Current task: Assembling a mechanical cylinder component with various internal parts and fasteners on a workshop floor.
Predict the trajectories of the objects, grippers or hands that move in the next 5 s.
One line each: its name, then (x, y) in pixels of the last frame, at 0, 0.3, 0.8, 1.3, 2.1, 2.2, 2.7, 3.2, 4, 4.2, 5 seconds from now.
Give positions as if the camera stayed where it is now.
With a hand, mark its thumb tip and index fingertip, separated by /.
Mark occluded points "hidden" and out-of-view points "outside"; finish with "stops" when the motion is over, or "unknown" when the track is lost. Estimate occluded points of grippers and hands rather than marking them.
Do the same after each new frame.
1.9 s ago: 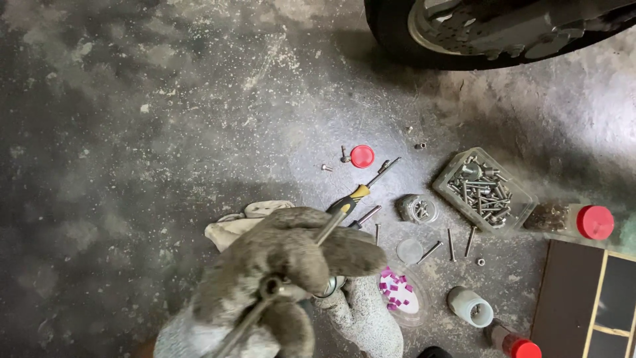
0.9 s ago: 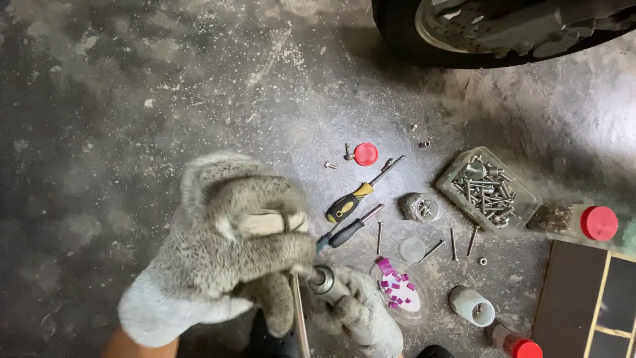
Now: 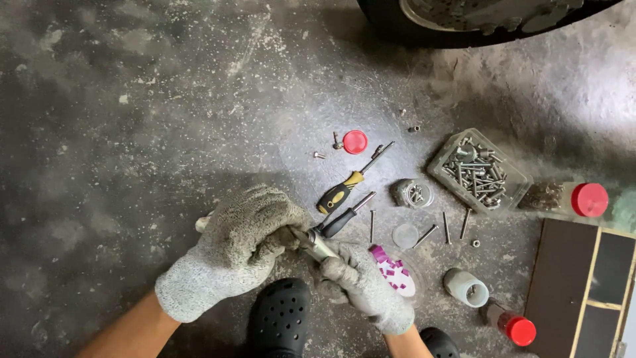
metal T-handle wrench: (296, 237) (264, 215) (277, 227) (304, 244) (260, 174) (278, 181) (352, 243) (335, 257) (347, 212) (336, 213) (326, 297)
silver metal cylinder with bracket: (324, 253) (316, 232) (302, 254) (302, 265) (343, 252) (352, 260) (334, 277) (332, 278) (360, 252) (373, 252) (374, 299)
left hand: (294, 227)/(299, 226) (277, 198)/(289, 212) (296, 235)/(299, 202) (303, 251)/(318, 233) (262, 175)/(269, 170) (278, 179)/(287, 179) (357, 256)/(363, 234) (328, 257)/(339, 237) (322, 200)/(348, 191) (292, 206)/(353, 167) (259, 296)/(313, 257)
right hand: (326, 264)/(310, 259) (316, 245)/(327, 221) (291, 273)/(285, 258) (291, 286)/(285, 274) (345, 267)/(337, 249) (357, 279)/(340, 251) (336, 282)/(330, 275) (333, 291)/(332, 281) (358, 275)/(346, 249) (367, 274)/(368, 247) (381, 336)/(357, 298)

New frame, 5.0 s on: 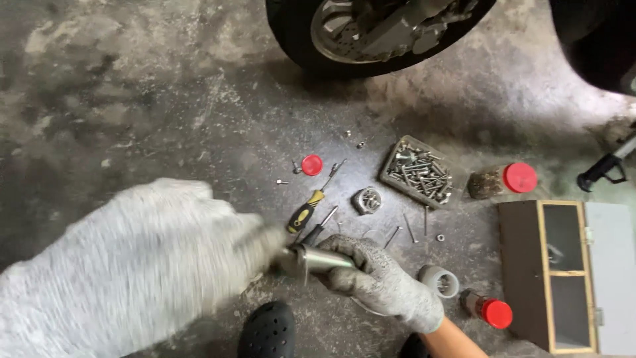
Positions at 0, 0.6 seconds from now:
metal T-handle wrench: (275, 254) (262, 239)
silver metal cylinder with bracket: (324, 261) (328, 247)
left hand: (221, 256)/(262, 227) (272, 258)/(277, 258)
right hand: (329, 282)/(316, 268) (331, 270)/(326, 242)

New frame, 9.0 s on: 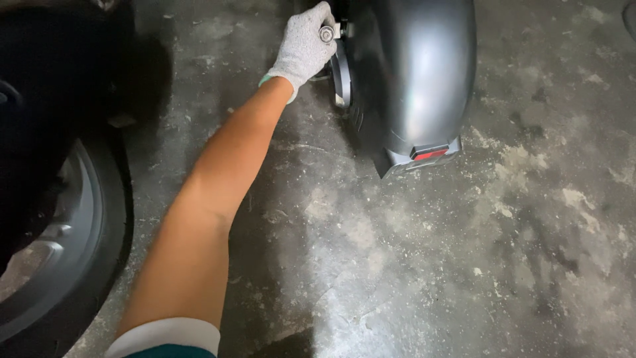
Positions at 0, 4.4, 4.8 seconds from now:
silver metal cylinder with bracket: (327, 34) outside outside
left hand: (328, 37)/(330, 28) outside unknown

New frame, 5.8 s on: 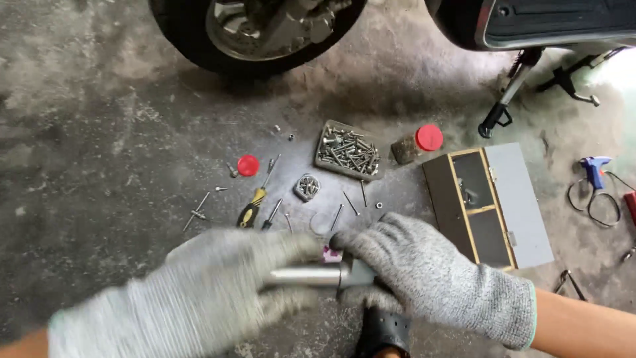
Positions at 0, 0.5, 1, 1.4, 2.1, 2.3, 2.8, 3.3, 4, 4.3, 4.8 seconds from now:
metal T-handle wrench: (197, 212) (197, 212) (197, 212) (197, 216) (195, 224) (257, 222) (366, 249) (367, 251) (311, 224) (310, 238) hidden
silver metal cylinder with bracket: (316, 275) (337, 261) (380, 225) (389, 247) (402, 249) (400, 254) (401, 254) (400, 262) (358, 231) (363, 249) (364, 320)
left hand: (302, 307)/(314, 262) (326, 259)/(300, 288) (264, 199)/(259, 209) (205, 230)/(193, 236) (201, 230)/(198, 222) (267, 242)/(276, 232) (356, 284)/(362, 253) (351, 271)/(360, 242) (315, 218)/(330, 220) (328, 246)/(332, 257) (338, 334)/(325, 341)
right hand: (368, 301)/(343, 230) (365, 285)/(343, 238) (393, 253)/(385, 217) (385, 268)/(391, 242) (401, 264)/(390, 240) (409, 265)/(394, 236) (407, 266)/(392, 240) (407, 274)/(394, 251) (383, 231)/(381, 216) (380, 251)/(374, 220) (385, 322)/(381, 293)

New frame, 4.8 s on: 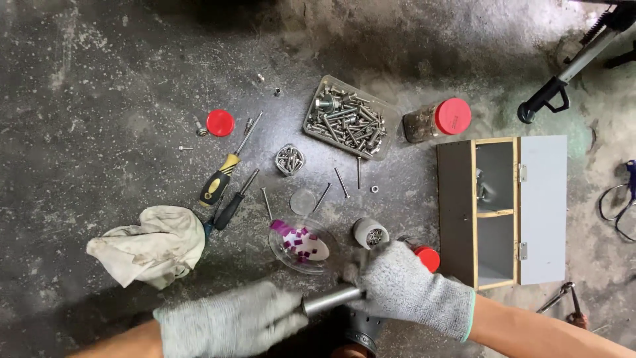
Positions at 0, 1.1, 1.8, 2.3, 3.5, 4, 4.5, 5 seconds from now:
metal T-handle wrench: hidden (263, 312) (283, 309) hidden (232, 275) (270, 279) (303, 259) (307, 272)
silver metal cylinder with bracket: (333, 298) (323, 304) (325, 302) (332, 287) (310, 267) (317, 276) (321, 284) (337, 304)
left hand: (303, 325)/(289, 324) (302, 332)/(300, 337) (303, 326)/(321, 301) (299, 301)/(318, 270) (279, 293)/(288, 264) (305, 273)/(319, 253) (303, 262)/(314, 247) (311, 324)/(345, 255)
right hand: (354, 303)/(355, 272) (356, 284)/(328, 251) (361, 288)/(355, 273) (364, 293)/(374, 286) (341, 294)/(353, 253) (332, 291)/(323, 257) (315, 306)/(328, 292) outside/(315, 328)

